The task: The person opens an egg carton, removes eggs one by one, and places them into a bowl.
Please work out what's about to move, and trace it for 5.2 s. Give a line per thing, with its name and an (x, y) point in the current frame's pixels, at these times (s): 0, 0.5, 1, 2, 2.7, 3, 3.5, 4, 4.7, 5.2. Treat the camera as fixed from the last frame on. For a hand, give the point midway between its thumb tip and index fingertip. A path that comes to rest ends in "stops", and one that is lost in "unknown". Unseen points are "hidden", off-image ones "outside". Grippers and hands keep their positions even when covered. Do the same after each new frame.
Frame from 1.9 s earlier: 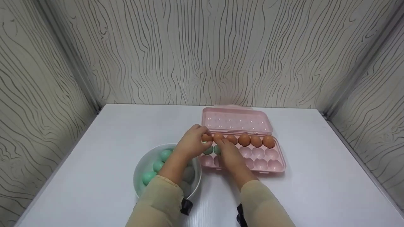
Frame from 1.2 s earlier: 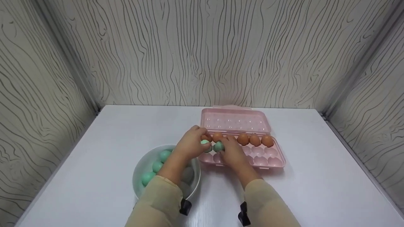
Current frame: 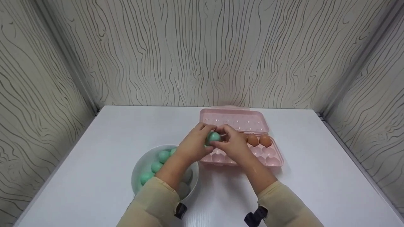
green egg: (213, 138) (206, 141) (196, 150) hidden hidden (163, 170) (165, 168) (165, 168) hidden hidden
left hand: (221, 143) (215, 148) (203, 157) (178, 170) (177, 166) (177, 166) (181, 157) (193, 151) (204, 149) (205, 147)
right hand: (218, 142) (217, 141) (223, 140) (224, 142) (225, 142) (226, 142) (226, 140) (219, 141) (205, 148) (205, 150)

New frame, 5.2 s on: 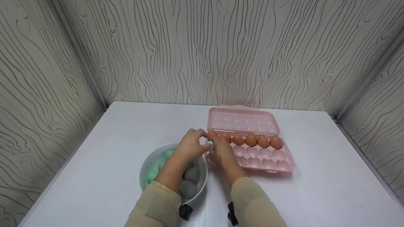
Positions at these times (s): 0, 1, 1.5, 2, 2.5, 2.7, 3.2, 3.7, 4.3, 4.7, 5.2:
green egg: (211, 146) (213, 152) (218, 147) (224, 141) (219, 138) (218, 138) (211, 140) (200, 147) (192, 159) (191, 164) (190, 165)
left hand: (215, 147) (220, 150) (218, 151) (220, 151) (224, 145) (225, 145) (219, 147) (208, 154) (200, 168) (197, 168) (197, 171)
right hand: (214, 150) (215, 158) (222, 152) (229, 144) (225, 141) (224, 142) (228, 140) (237, 140) (240, 141) stops

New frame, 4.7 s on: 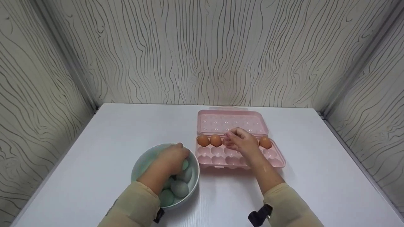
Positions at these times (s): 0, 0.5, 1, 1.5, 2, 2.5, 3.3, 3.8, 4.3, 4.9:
brown egg: (266, 143) (266, 143) (266, 143) (266, 143) (266, 143) (266, 143) (263, 142) (263, 142) (265, 137) (267, 130)
left hand: (189, 168) (190, 170) (193, 160) (205, 143) (221, 141) (230, 145) (234, 153) stops
right hand: (232, 139) (233, 140) (238, 137) (254, 134) (268, 137) (269, 143) (267, 147) (270, 142) unknown

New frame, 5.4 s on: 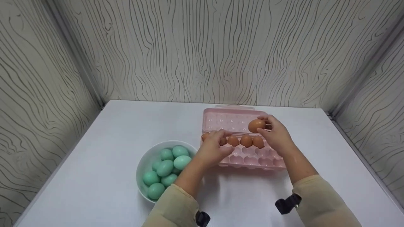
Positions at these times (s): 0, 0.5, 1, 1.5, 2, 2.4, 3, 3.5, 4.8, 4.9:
brown egg: (256, 126) (237, 130) (229, 135) (224, 135) (203, 132) (182, 134) (163, 150) hidden hidden hidden
left hand: (238, 147) (237, 140) (237, 139) (233, 140) (213, 139) (189, 143) (169, 152) (165, 159) (162, 157) (162, 155)
right hand: (263, 129) (243, 134) (235, 138) (231, 138) (236, 137) (238, 138) (239, 139) (238, 139) (240, 140) (241, 140)

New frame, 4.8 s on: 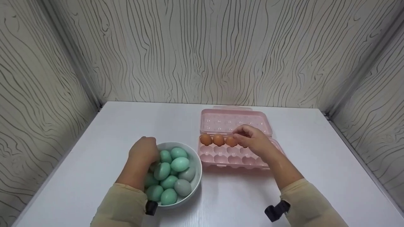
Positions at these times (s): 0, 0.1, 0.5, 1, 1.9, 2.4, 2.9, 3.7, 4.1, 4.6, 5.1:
brown egg: hidden hidden hidden (256, 142) (256, 142) (255, 141) (255, 142) (261, 134) (252, 131) (236, 134) (226, 138)
left hand: (160, 158) (160, 156) (171, 144) (192, 134) (226, 145) (232, 152) (232, 153) (232, 152) (232, 148) (236, 145) (236, 144)
right hand: (238, 141) (239, 140) (246, 136) (255, 134) (258, 141) (258, 146) (258, 147) (264, 137) (256, 133) (241, 136) (231, 141)

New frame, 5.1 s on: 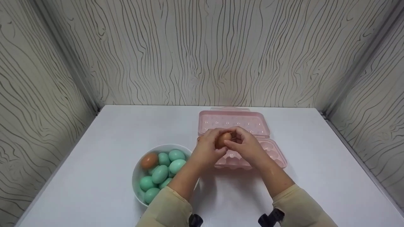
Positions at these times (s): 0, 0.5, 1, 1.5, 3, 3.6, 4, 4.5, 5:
brown egg: (223, 139) (215, 142) (190, 138) (164, 146) (165, 157) stops
left hand: (233, 145) (225, 148) (200, 143) (172, 152) (172, 159) (177, 149) (190, 138) (212, 139) (224, 150)
right hand: (228, 142) (227, 142) (233, 141) (234, 142) (235, 144) (240, 140) (248, 134) (249, 136) (243, 141)

